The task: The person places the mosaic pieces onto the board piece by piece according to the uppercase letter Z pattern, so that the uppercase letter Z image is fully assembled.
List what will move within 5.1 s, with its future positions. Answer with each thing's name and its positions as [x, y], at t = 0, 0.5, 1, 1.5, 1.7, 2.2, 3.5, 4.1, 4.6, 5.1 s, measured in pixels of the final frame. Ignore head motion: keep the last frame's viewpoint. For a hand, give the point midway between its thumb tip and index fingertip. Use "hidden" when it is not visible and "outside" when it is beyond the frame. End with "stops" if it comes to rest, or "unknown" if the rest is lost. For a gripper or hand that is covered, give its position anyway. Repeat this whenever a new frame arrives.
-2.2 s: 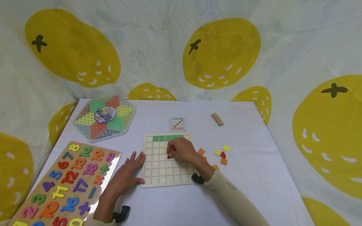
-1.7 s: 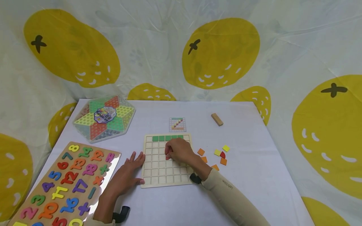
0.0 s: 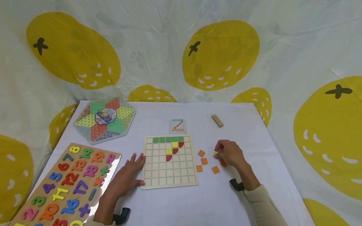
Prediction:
yellow square tile: [215, 153] [195, 153] [171, 157] [162, 158] stops
red quarter-circle tile: [223, 156] [223, 156] [223, 156] [223, 156] [223, 156] [223, 156] [223, 156] [206, 154] [177, 161] [163, 165]
right hand: [220, 154] [200, 154] [176, 158] [166, 159] [167, 159] [175, 157] [226, 155] [210, 154] [182, 161] [168, 164]

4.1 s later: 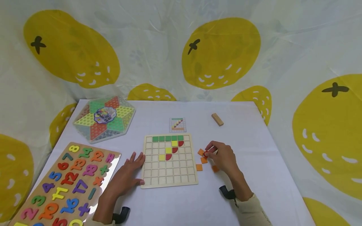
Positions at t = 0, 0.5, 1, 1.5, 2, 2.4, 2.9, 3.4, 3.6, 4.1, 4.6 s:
red quarter-circle tile: [206, 154] [177, 161] [163, 164] stops
yellow square tile: [226, 149] [226, 149] [226, 149] [226, 149] [226, 149] [226, 148] [226, 148] [218, 147] [208, 147] [175, 156] [157, 163]
right hand: [209, 153] [181, 160] [167, 164] [165, 164] [186, 153] [215, 146] [230, 149] [221, 149] [211, 148] [180, 156] [161, 163]

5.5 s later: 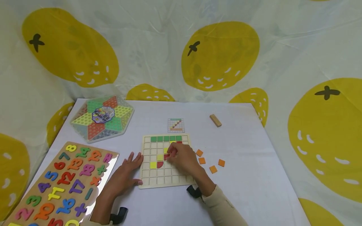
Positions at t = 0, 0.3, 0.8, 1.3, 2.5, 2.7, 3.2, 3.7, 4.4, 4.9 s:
orange square tile: [199, 153] [199, 153] [199, 153] [198, 152] [166, 161] [160, 165] [153, 171] stops
right hand: [171, 157] [188, 152] [202, 153] [200, 152] [171, 161] [165, 166] [158, 171] [158, 172] [192, 165] [200, 170]

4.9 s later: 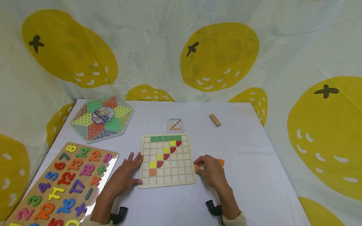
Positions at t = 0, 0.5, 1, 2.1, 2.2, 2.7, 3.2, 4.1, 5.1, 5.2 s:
orange square tile: [197, 168] [197, 168] [182, 169] [160, 172] stops
orange square tile: [202, 160] [202, 160] [202, 160] [202, 160] [202, 160] [202, 160] [202, 160] [202, 161] [170, 169] [169, 169]
right hand: [199, 169] [201, 170] [185, 169] [164, 172] [164, 172] [178, 163] [198, 159] [204, 163] [175, 169] [173, 169]

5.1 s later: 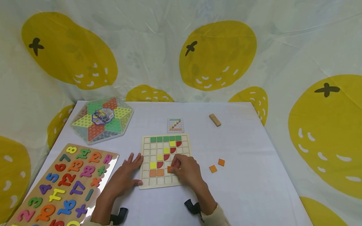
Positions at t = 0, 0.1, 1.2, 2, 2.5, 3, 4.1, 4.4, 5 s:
orange square tile: [213, 169] [213, 169] hidden [211, 168] [198, 167] [179, 169] [174, 171] stops
right hand: [174, 169] [173, 169] [195, 164] [215, 170] [204, 168] [183, 168] [193, 163] [210, 160] [225, 165]

